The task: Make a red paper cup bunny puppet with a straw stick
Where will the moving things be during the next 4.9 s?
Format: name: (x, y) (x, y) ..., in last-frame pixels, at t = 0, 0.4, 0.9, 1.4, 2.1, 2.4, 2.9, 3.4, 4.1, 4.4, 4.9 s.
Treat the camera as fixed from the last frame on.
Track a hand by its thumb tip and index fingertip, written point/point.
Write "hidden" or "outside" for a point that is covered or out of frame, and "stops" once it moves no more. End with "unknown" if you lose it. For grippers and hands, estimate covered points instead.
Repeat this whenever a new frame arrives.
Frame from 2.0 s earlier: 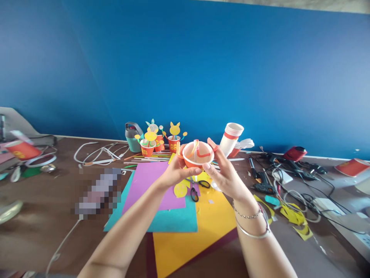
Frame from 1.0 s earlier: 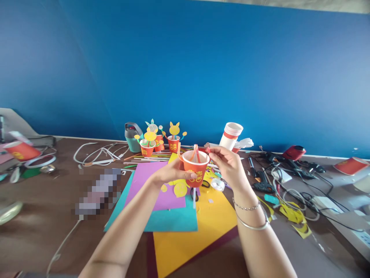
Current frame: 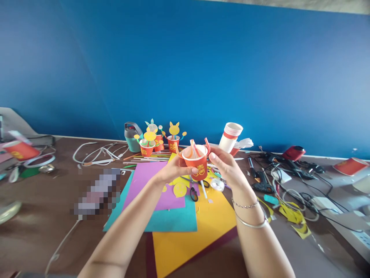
red paper cup with straws: (195, 162) (195, 165) (192, 168) (197, 169) (190, 183) (190, 181) (196, 167) (196, 185) (195, 172) (187, 165) (186, 150)
left hand: (199, 172)/(204, 152) (190, 149)/(188, 147) (188, 148)/(184, 156) (189, 148)/(187, 152) (199, 161)/(193, 161) (199, 162)/(195, 164) (183, 143)/(190, 143) (196, 166)/(196, 173) (196, 151)/(195, 153) (182, 143)/(183, 143) (190, 150)/(189, 142)
right hand: (207, 154)/(200, 149) (194, 165)/(193, 154) (194, 165)/(192, 162) (203, 155)/(199, 156) (198, 162)/(197, 169) (196, 164)/(198, 174) (209, 151)/(204, 154) (197, 164)/(195, 169) (203, 154)/(198, 148) (190, 184)/(188, 179) (189, 176)/(194, 181)

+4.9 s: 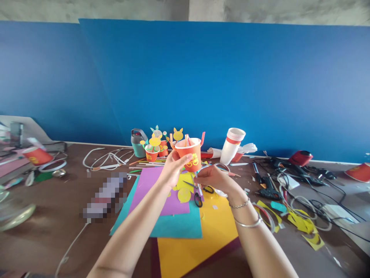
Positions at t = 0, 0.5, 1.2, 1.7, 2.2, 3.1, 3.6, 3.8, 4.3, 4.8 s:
red paper cup with straws: (190, 155) (192, 157) (195, 157) (202, 161) (209, 169) (202, 165) (203, 169) (204, 172) (201, 191) (194, 179)
left hand: (194, 155)/(193, 147) (196, 157)/(196, 149) (199, 159)/(199, 151) (203, 175)/(201, 149) (211, 184)/(212, 161) (206, 170)/(206, 155) (201, 164)/(208, 157) (193, 154)/(205, 154) (205, 183)/(206, 184) (177, 162)/(189, 162)
right hand: (193, 181)/(197, 186) (193, 186)/(198, 188) (194, 186)/(198, 189) (213, 161)/(211, 161) (215, 158)/(213, 163) (228, 151)/(222, 147) (215, 154)/(210, 158) (214, 154)/(205, 153) (203, 170)/(203, 179) (203, 161)/(197, 163)

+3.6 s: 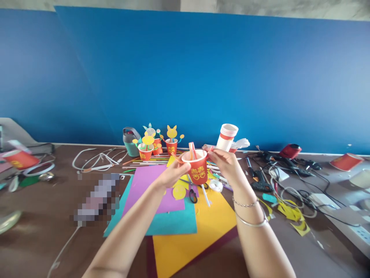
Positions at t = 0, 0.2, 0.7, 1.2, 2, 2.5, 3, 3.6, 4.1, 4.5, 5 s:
red paper cup with straws: (196, 166) (197, 169) (194, 188) (187, 176) (182, 173) (182, 168) (163, 170) (169, 188) (175, 195) (180, 194) (181, 195)
left hand: (193, 161)/(201, 154) (185, 151)/(198, 151) (198, 180)/(199, 180) (169, 160)/(182, 160) (178, 164)/(184, 157) (192, 170)/(189, 163) (169, 163)/(165, 162) (170, 169)/(161, 174) (183, 177)/(181, 171) (189, 176)/(186, 175) (191, 176)/(187, 177)
right hand: (207, 151)/(202, 155) (206, 151)/(198, 150) (196, 167)/(196, 176) (196, 158)/(191, 160) (194, 157)/(191, 164) (184, 166)/(184, 154) unknown

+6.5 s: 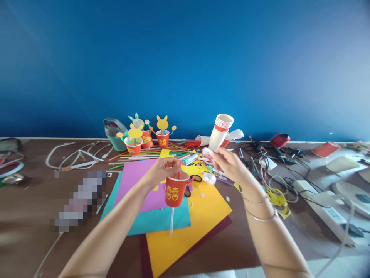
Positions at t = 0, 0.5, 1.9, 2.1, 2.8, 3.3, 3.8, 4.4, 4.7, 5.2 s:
red paper cup with straws: (176, 189) (175, 183) (180, 178) (180, 178) (178, 177) (175, 177) (182, 175) (182, 181) (183, 187) (186, 189)
thin white tape ring: (210, 155) (185, 149) (193, 147) (193, 147) (191, 149) (187, 150) (186, 149) hidden hidden hidden
left hand: (185, 168)/(182, 166) (181, 163)/(180, 144) (182, 161)/(189, 149) (180, 160)/(189, 149) (183, 157)/(187, 152) (183, 154)/(182, 153) (179, 152)/(176, 157) (184, 165)/(183, 154) (188, 167)/(179, 159) (189, 171)/(183, 167)
right hand: (213, 155)/(214, 162) (184, 157)/(180, 154) (186, 155)/(183, 154) (186, 154)/(183, 155) (185, 155)/(181, 157) (183, 156)/(179, 159) (186, 155)/(184, 159) (191, 156)/(188, 159) (186, 161)/(184, 164) (189, 163)/(189, 169)

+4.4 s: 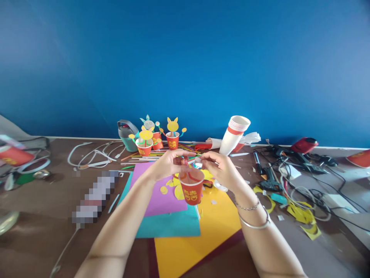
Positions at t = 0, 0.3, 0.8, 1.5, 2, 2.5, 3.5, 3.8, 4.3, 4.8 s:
red paper cup with straws: (192, 187) (193, 194) (197, 196) (190, 193) (189, 192) (194, 189) (192, 189) (188, 189) (191, 185) (193, 187)
left hand: (194, 170)/(194, 158) (199, 172)/(189, 163) (200, 177)/(193, 172) (199, 173)/(195, 171) (196, 165)/(194, 170) (197, 165)/(193, 170) (193, 164)/(190, 171) (194, 162)/(186, 162) (197, 161)/(190, 164) (198, 162)/(193, 172)
right hand: (202, 161)/(199, 163) (197, 166)/(194, 169) (200, 167)/(200, 174) (197, 167)/(199, 174) (199, 167)/(192, 167) (199, 163)/(194, 160) (203, 157)/(200, 159) (226, 160)/(218, 156) (203, 161)/(199, 165) (199, 165)/(196, 175)

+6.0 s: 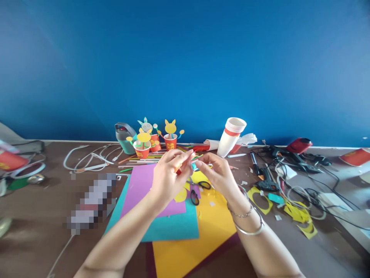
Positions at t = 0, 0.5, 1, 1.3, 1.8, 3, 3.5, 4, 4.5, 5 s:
red paper cup with straws: (178, 171) hidden hidden hidden hidden (182, 191) (182, 178) (170, 166) (175, 171) (191, 186)
yellow paper bunny head cutout: (180, 195) (180, 195) (180, 195) (180, 195) (180, 195) hidden hidden (180, 193) (188, 182) (202, 156)
left hand: (188, 162)/(195, 152) (188, 165)/(195, 154) (189, 166)/(194, 153) (188, 165)/(193, 153) (188, 165)/(194, 153) (193, 169)/(192, 168) (190, 159)/(188, 159) (176, 147)/(171, 149) (180, 150)/(180, 151) (197, 167)/(194, 166)
right hand: (195, 160)/(197, 166) (194, 162)/(192, 164) (193, 162)/(193, 165) (193, 162)/(192, 165) (196, 161)/(194, 166) (212, 158)/(213, 162) (226, 170)/(227, 171) (186, 187)/(183, 187) (191, 175)/(188, 174) (206, 151)/(205, 150)

